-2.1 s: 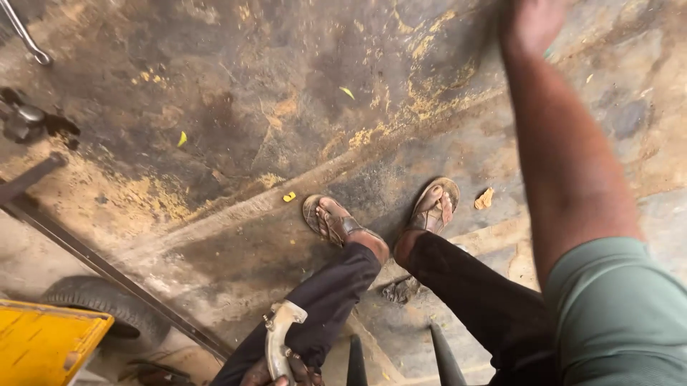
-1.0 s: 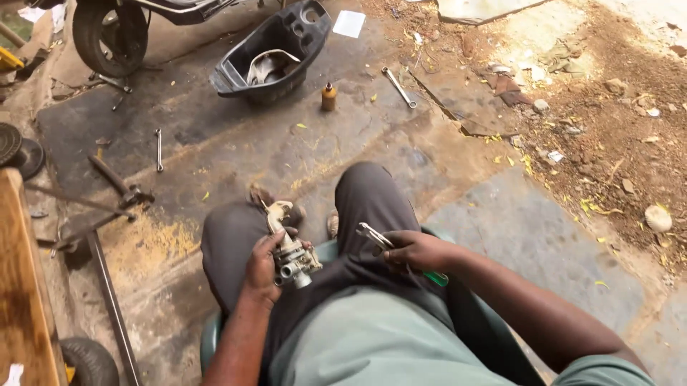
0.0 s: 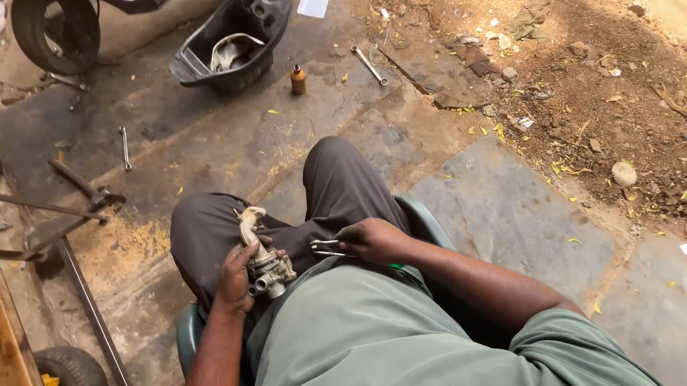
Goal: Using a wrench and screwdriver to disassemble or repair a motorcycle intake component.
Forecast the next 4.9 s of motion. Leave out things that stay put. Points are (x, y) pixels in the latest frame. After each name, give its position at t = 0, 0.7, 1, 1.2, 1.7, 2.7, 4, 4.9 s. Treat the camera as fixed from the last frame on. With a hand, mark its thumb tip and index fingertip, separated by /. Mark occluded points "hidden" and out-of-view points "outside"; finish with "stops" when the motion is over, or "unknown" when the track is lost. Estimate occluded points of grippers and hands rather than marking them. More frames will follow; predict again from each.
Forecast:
metal carburetor with curved intake pipe: (261, 257) (232, 252) (243, 244) (245, 244) (244, 246) (254, 252) (261, 245) (254, 254)
small double open-end wrench: (330, 243) (341, 192) (260, 246) hidden hidden (261, 222) hidden (273, 241)
green-handled screwdriver: (378, 262) (321, 282) stops
left hand: (253, 242)/(267, 241) (226, 248)/(243, 222) (244, 236)/(257, 227) (245, 236)/(258, 228) (241, 235)/(255, 232) (239, 232)/(262, 233) (257, 229)/(273, 232) (239, 233)/(271, 233)
right hand: (340, 247)/(336, 241) (346, 199)/(338, 203) (270, 253)/(246, 243) (263, 252)/(247, 244) (273, 253)/(242, 237) (261, 235)/(252, 229) (274, 255)/(261, 244) (275, 249)/(268, 240)

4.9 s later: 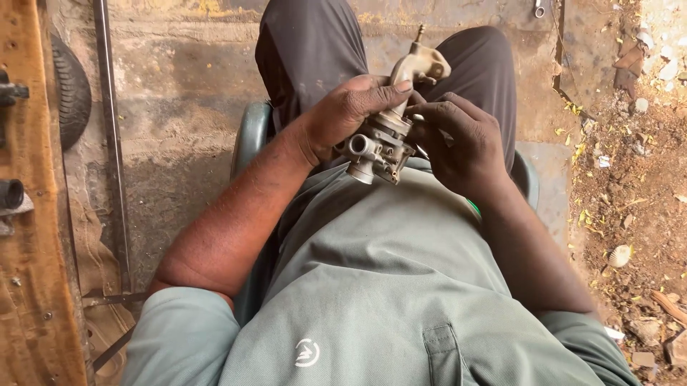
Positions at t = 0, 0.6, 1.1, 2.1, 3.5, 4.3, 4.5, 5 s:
small double open-end wrench: (416, 118) (416, 117) (420, 123) (424, 126) (421, 128) (425, 132) stops
left hand: (403, 83)/(421, 108) (404, 91)/(414, 106) (403, 98)/(408, 107) (405, 100)/(408, 109) stops
right hand: (411, 128)/(412, 112) (403, 123)/(394, 109) (400, 130)/(390, 124) (404, 130)/(393, 125) (400, 132)/(390, 127) (402, 135)/(391, 130) (399, 136)/(391, 134) (406, 137)/(391, 127)

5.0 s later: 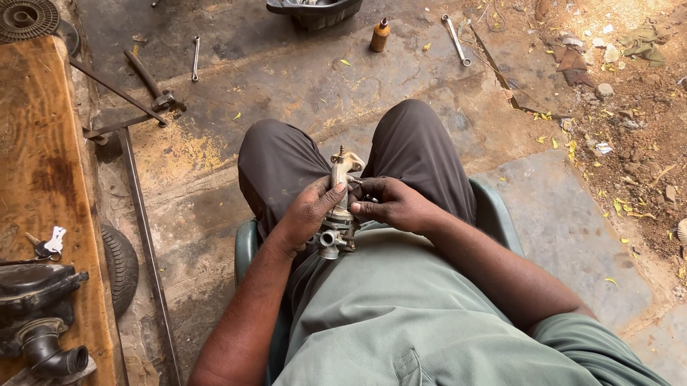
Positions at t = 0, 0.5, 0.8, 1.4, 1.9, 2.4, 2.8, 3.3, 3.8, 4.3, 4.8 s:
small double open-end wrench: (370, 197) (371, 198) (373, 197) (374, 198) (398, 180) hidden hidden hidden hidden hidden hidden
left hand: (341, 184)/(353, 187) (344, 184)/(355, 185) (344, 185)/(355, 185) (345, 186)/(356, 184) (358, 197)/(363, 186) (353, 195)/(356, 184) (354, 188)/(351, 172) (336, 182)/(351, 176) (330, 183)/(355, 184) (348, 189)/(353, 179) (359, 199)/(352, 183)
right hand: (353, 206)/(344, 203) (351, 208)/(344, 203) (351, 209)/(347, 207) (353, 209)/(350, 209) (382, 184)/(380, 191) (369, 207)/(365, 195) (365, 212)/(363, 207) (360, 205)/(350, 186) (359, 212)/(348, 196) (374, 218)/(357, 205) (375, 221)/(367, 213)

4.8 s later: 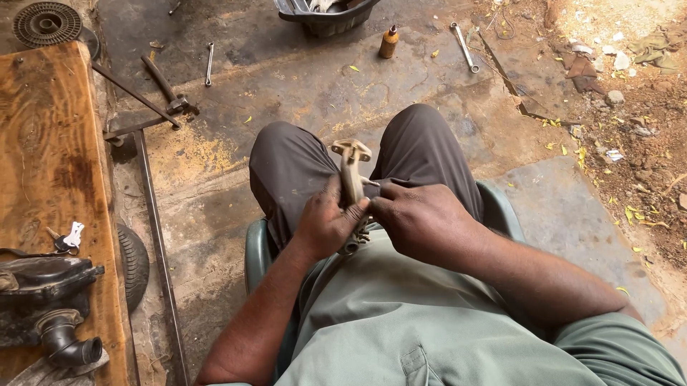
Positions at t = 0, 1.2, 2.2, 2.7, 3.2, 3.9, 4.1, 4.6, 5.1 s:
metal carburetor with curved intake pipe: (353, 197) (349, 197) (341, 191) (340, 187) (319, 175) (331, 186) (331, 183) (324, 181) (322, 182)
small double open-end wrench: hidden hidden hidden (377, 175) (386, 174) (384, 146) (408, 144) (386, 181) (398, 163)
left hand: (365, 199)/(359, 183) (346, 180)/(364, 173) (343, 176)/(355, 168) (342, 173)/(348, 164) (322, 171)/(318, 159) (330, 190)/(329, 160) (336, 190)/(324, 149) (336, 189)/(329, 164) (324, 188)/(325, 157)
right hand: (381, 219)/(373, 212) (377, 201)/(368, 194) (366, 193)/(362, 186) (391, 188)/(376, 172) (378, 182)/(371, 176) (380, 146)/(374, 155) (395, 145)/(389, 156) (377, 183)/(366, 183) (393, 159)/(383, 166)

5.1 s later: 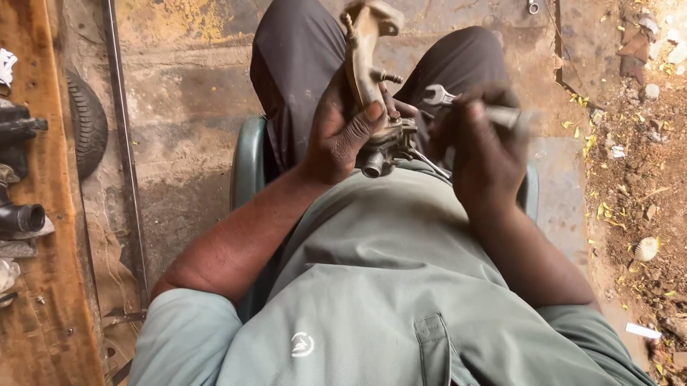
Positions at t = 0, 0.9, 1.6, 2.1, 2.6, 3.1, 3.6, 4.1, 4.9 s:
metal carburetor with curved intake pipe: (372, 99) (389, 127) (384, 117) (384, 116) (384, 123) (380, 132) (381, 130) (370, 113) (379, 116)
small double open-end wrench: (477, 108) (427, 145) (423, 126) (415, 124) (421, 122) (428, 121) hidden hidden hidden
left hand: (377, 107)/(384, 68) (399, 136)/(403, 97) (393, 123)/(397, 85) (394, 124)/(399, 95) (396, 124)/(400, 97) (372, 93)/(406, 97) (371, 73)/(389, 84) (166, 180)/(164, 177) (70, 266)/(64, 256)
right hand: (473, 101)/(455, 106) (410, 150)/(406, 132) (406, 138)/(400, 122) (404, 140)/(402, 130) (409, 132)/(410, 138) (411, 123)/(407, 110) (363, 196)/(372, 122) (380, 144)/(375, 108) (384, 144)/(388, 107)

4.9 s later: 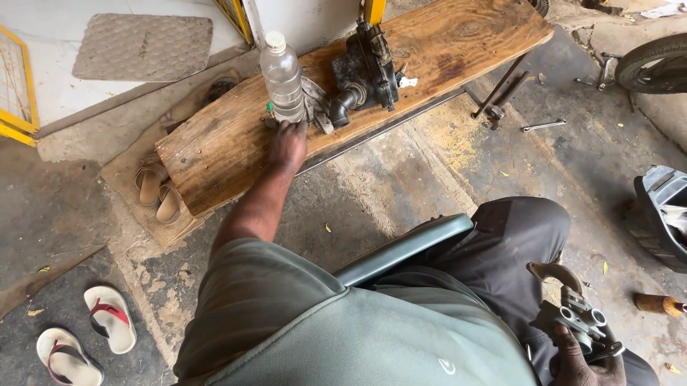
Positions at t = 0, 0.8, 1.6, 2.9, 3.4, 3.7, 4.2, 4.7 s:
metal carburetor with curved intake pipe: (572, 311) (584, 301) (607, 315) (548, 250) (540, 243) (523, 240) (543, 240) (543, 241)
small double open-end wrench: hidden hidden hidden (610, 305) (585, 301) (526, 300) (617, 309) (580, 310)
left hand: (298, 133)/(303, 127) (332, 148)/(328, 126) (579, 295)/(598, 314) (581, 253)/(574, 264) (568, 248)/(562, 263) (556, 235)/(552, 254) (573, 238)/(564, 257) (574, 243)/(559, 262)
right hand: (557, 327)/(581, 315) (568, 316)/(590, 307) (655, 381)/(636, 325) (614, 291)/(605, 295) (579, 286)/(568, 286) (522, 293)/(526, 283) (621, 303)/(598, 297) (574, 292)/(568, 292)

